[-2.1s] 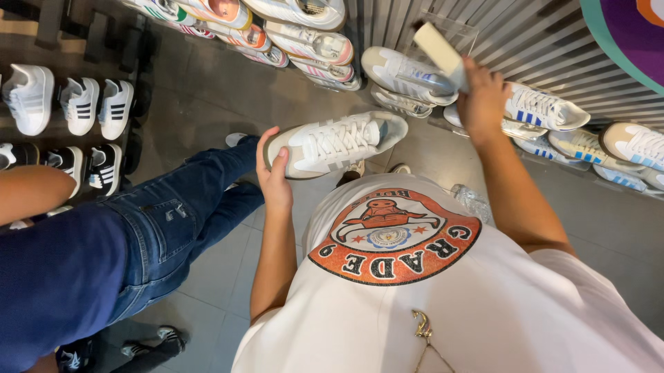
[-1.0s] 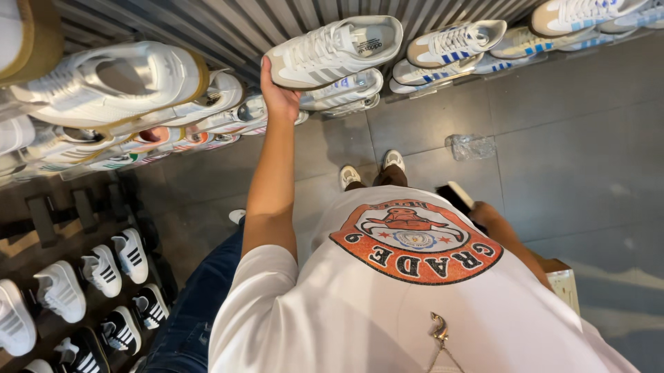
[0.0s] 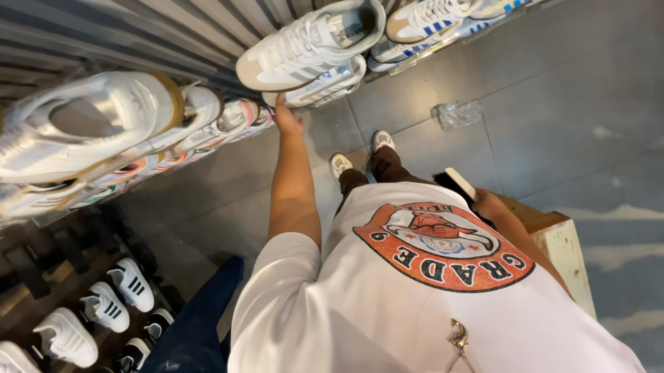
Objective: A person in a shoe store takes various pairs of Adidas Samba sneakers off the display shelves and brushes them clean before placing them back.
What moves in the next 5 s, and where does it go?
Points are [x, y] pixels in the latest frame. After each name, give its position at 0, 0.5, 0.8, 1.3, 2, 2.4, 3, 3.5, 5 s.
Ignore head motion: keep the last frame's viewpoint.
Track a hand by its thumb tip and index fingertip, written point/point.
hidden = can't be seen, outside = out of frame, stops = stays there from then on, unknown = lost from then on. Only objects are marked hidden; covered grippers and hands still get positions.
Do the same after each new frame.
hand brush with cream handle and dark bristles: [458, 186] [461, 175] [451, 161] [439, 146] [379, 156] [391, 163] [413, 143] [391, 155] [342, 230]
white sneaker with blue tongue label and gum sole: [320, 85] [326, 82] [353, 118] [331, 159] [327, 193] [341, 194] [340, 193] [331, 199] [316, 162]
left hand: [281, 80]/[271, 111] [300, 87]/[287, 101] [330, 137]/[309, 143] [323, 184]/[292, 177] [338, 247]/[293, 227] [362, 245]/[319, 221] [361, 275]/[331, 246] [345, 256]/[305, 226] [245, 229]/[246, 213]
right hand: [464, 211]/[468, 191] [463, 193]/[470, 173] [459, 178]/[461, 156] [463, 156]/[452, 134] [419, 160]/[388, 141] [440, 173]/[410, 151] [452, 157]/[425, 137] [430, 162]/[400, 139] [399, 224]/[366, 232]

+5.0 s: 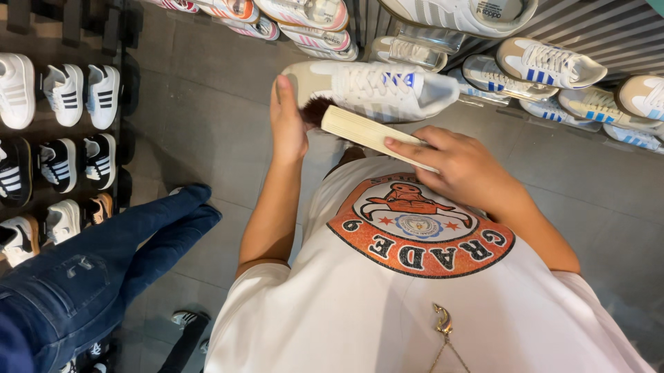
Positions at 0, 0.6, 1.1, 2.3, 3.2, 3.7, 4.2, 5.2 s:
hand brush with cream handle and dark bristles: [371, 135] [440, 134] [433, 126] [424, 105] [485, 139] [510, 149] [596, 169] [472, 145]
white sneaker with blue tongue label and gum sole: [368, 91] [350, 75] [343, 70] [326, 78] [333, 117] [353, 127] [365, 126] [361, 124]
left hand: [282, 79]/[286, 74] [265, 68]/[271, 54] [248, 73]/[271, 68] [235, 85]/[241, 65] [207, 92]/[241, 62] [241, 70]/[282, 51] [256, 67]/[300, 45] [301, 140]/[316, 87]
right hand: [420, 167]/[391, 149] [483, 169]/[459, 146] [478, 156]/[448, 132] [467, 155]/[448, 122] [505, 177]/[510, 135] [526, 194]/[542, 154] [584, 218]/[620, 166] [479, 163]/[469, 138]

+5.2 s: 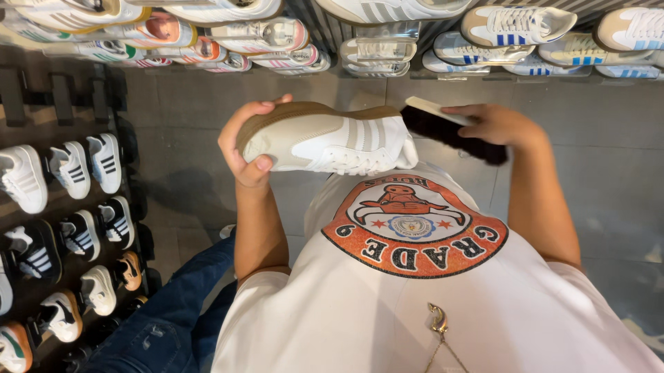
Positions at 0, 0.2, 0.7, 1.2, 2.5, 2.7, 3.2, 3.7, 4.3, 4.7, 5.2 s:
hand brush with cream handle and dark bristles: [451, 127] [415, 116] [393, 87] [375, 62] [402, 139] [434, 127] [421, 190] [402, 159] [409, 193] [415, 197] [417, 198]
white sneaker with blue tongue label and gum sole: [327, 140] [310, 126] [302, 128] [299, 138] [348, 73] [369, 48] [373, 6] [370, 15] [381, 14] stops
left hand: [271, 170]/[275, 116] [270, 157]/[265, 110] [268, 171]/[254, 150] [276, 180]/[260, 167] [300, 79]/[296, 90] [326, 52]/[326, 57] [329, 4]/[331, 3] [341, 14]/[323, 11] [320, 20]/[319, 29] [346, 43]/[347, 58] [362, 35]/[353, 36]
right hand: [462, 143]/[447, 121] [421, 134]/[412, 101] [426, 37]/[424, 7] [407, 78]/[393, 57] [418, 149]/[414, 134] [443, 150]/[448, 133] [427, 208]/[432, 196] [409, 185]/[411, 168] [412, 211]/[419, 204] [415, 216]/[421, 205] [411, 211]/[421, 203]

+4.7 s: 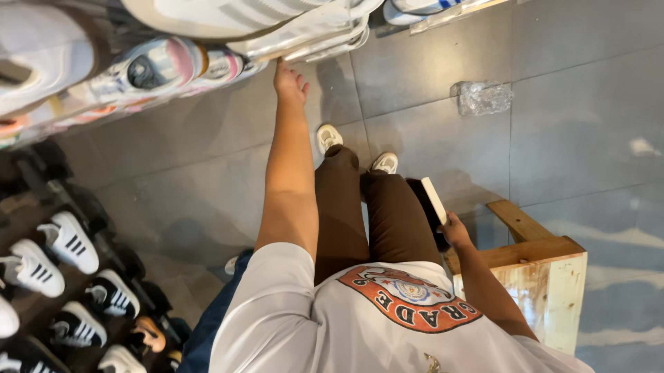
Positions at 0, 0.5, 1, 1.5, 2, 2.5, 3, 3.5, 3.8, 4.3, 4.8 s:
hand brush with cream handle and dark bristles: [430, 206] [432, 206] [443, 212] [430, 249] [365, 256] [305, 270] [305, 293] [356, 305] [310, 337] [296, 340] [262, 334]
white sneaker with pale grey sole and loose laces: hidden hidden [359, 144] [346, 225] [219, 282] [202, 283] [200, 291] [233, 304] [212, 303] [227, 308] [280, 226]
left hand: [276, 51]/[287, 63] [295, 29]/[285, 31] [330, 149]/[315, 153] [343, 270]/[311, 230] [219, 359]/[156, 334] [193, 353]/[133, 322] [209, 365]/[140, 333] outside/[159, 356] outside/[157, 336] [214, 366]/[106, 341] [194, 322]/[198, 273]
right hand: [436, 232]/[439, 213] [429, 227]/[438, 210] [447, 241]/[454, 221] [458, 289]/[467, 249] [408, 301]/[397, 260] [354, 308]/[332, 265] [384, 345]/[356, 311] [432, 350]/[402, 333] [394, 372]/[362, 358] outside [356, 360]/[312, 372]

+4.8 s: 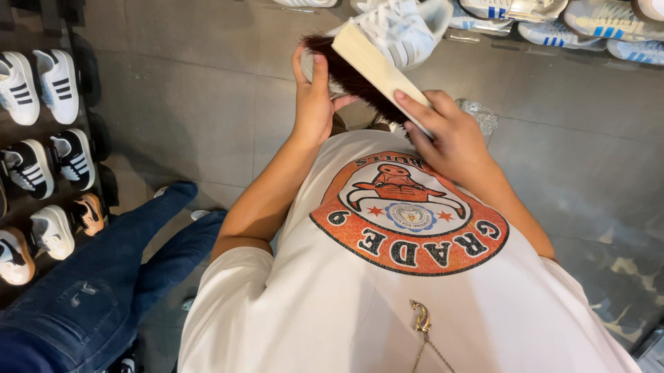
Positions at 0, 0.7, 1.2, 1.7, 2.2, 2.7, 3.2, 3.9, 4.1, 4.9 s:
hand brush with cream handle and dark bristles: [371, 77] [379, 82] [503, 46] [465, 45] [467, 63] [463, 72] [459, 80] [424, 77] [450, 78] [425, 82]
white sneaker with pale grey sole and loose laces: [389, 36] [381, 29] [365, 40] [352, 37] [337, 46] [321, 71] [313, 70] [302, 65] [300, 67] [320, 82]
left hand: [319, 60]/[313, 49] [307, 46]/[333, 48] [288, 52]/[318, 53] [281, 52]/[308, 46] [255, 44]/[288, 25] [250, 47]/[271, 47] [227, 40]/[274, 15] [237, 66]/[237, 24] [246, 78]/[239, 27] [299, 121]/[291, 54]
right hand: [412, 129]/[402, 102] [427, 124]/[411, 109] [507, 89]/[523, 52] [489, 97]/[497, 69] [480, 114]/[508, 73] [486, 123]/[507, 88] [488, 126]/[499, 97] [461, 120]/[454, 82] [481, 118]/[473, 83] [461, 142]/[479, 98]

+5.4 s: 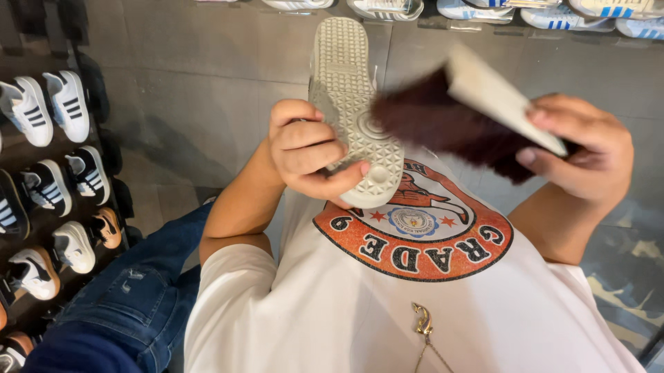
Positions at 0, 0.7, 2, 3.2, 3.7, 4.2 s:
hand brush with cream handle and dark bristles: [477, 116] [448, 113] [415, 114] [416, 1] [380, 34] hidden
white sneaker with pale grey sole and loose laces: [353, 112] [375, 129] [343, 82] [343, 71] [349, 59] [353, 50]
left hand: [365, 165]/[357, 177] [375, 166]/[373, 166] [296, 62]/[296, 86] [309, 80]/[312, 85] [315, 53]/[317, 61] [319, 28]/[320, 40]
right hand: [512, 155]/[527, 113] [505, 138]/[485, 107] [410, 115]/[424, 105] [407, 3]/outside [402, 47]/[398, 27] [408, 23]/[407, 28]

